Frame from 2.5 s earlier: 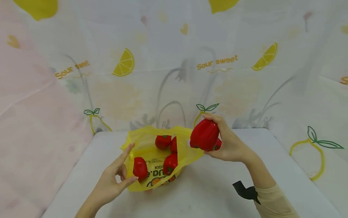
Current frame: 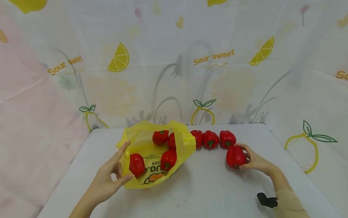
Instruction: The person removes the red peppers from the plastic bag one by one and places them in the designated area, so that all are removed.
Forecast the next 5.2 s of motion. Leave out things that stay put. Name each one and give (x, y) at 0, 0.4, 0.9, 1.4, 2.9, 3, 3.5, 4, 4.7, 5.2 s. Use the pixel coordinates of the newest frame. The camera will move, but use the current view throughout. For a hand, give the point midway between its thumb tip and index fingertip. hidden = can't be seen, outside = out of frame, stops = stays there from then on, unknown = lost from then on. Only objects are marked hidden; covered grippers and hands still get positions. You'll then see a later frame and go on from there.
red bell pepper: (236, 157) (236, 157) (235, 157) (236, 157) (230, 161) stops
right hand: (234, 156) (235, 155) (235, 154) (235, 156) (234, 149) (235, 145) (222, 130) (192, 135) (142, 127) (134, 132)

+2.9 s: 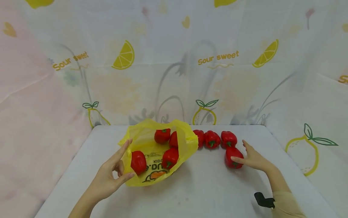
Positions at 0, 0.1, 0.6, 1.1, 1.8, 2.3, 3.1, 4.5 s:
red bell pepper: (162, 136) (162, 136) (162, 136) (162, 136) (162, 136) (162, 136) (166, 130) (150, 152)
right hand: (235, 150) (236, 145) (225, 130) (196, 133) (147, 124) (138, 129) (149, 137) (145, 153)

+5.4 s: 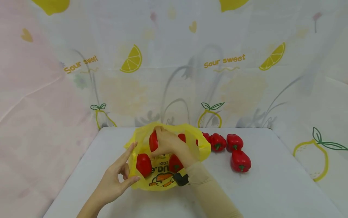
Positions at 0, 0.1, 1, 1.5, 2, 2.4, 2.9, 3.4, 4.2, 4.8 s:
red bell pepper: (155, 141) (154, 140) (149, 119) (152, 118) (160, 117) (167, 116) (182, 118) (194, 118) (210, 121) (225, 125)
right hand: (148, 143) (146, 141) (139, 123) (141, 120) (148, 119) (156, 119) (170, 119) (183, 119) (200, 122) (216, 124)

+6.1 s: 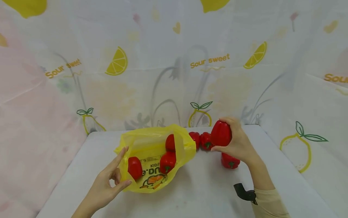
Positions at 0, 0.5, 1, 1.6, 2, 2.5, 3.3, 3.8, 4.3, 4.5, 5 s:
red bell pepper: (221, 134) (220, 140) (213, 147) (210, 152) (209, 152) (210, 154) (209, 154) (209, 155) (209, 159) stops
right hand: (214, 135) (213, 142) (206, 147) (203, 153) (204, 154) (203, 157) (202, 154) (202, 147) (203, 138) (207, 131) (212, 124)

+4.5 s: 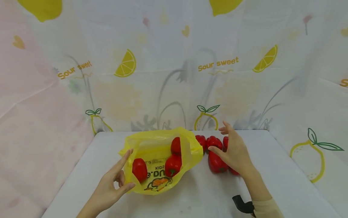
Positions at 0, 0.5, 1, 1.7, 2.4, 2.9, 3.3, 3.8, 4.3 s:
red bell pepper: (140, 170) (140, 170) (140, 170) (140, 170) (140, 170) (140, 170) (140, 170) (138, 172) (148, 173)
left hand: (129, 168) (130, 169) (129, 169) (126, 170) (124, 172) stops
right hand: (214, 135) (219, 127) (198, 131) (145, 143) (139, 144) (135, 150) (133, 162) (132, 171) (142, 164)

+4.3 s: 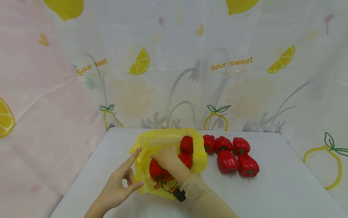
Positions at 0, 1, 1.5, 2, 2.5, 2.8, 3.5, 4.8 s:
red bell pepper: (158, 170) (157, 168) (155, 153) (152, 145) (155, 134) (158, 130) (168, 124) (194, 122)
right hand: (153, 160) (151, 168) (148, 155) (145, 147) (149, 136) (152, 133) (162, 128) (187, 124)

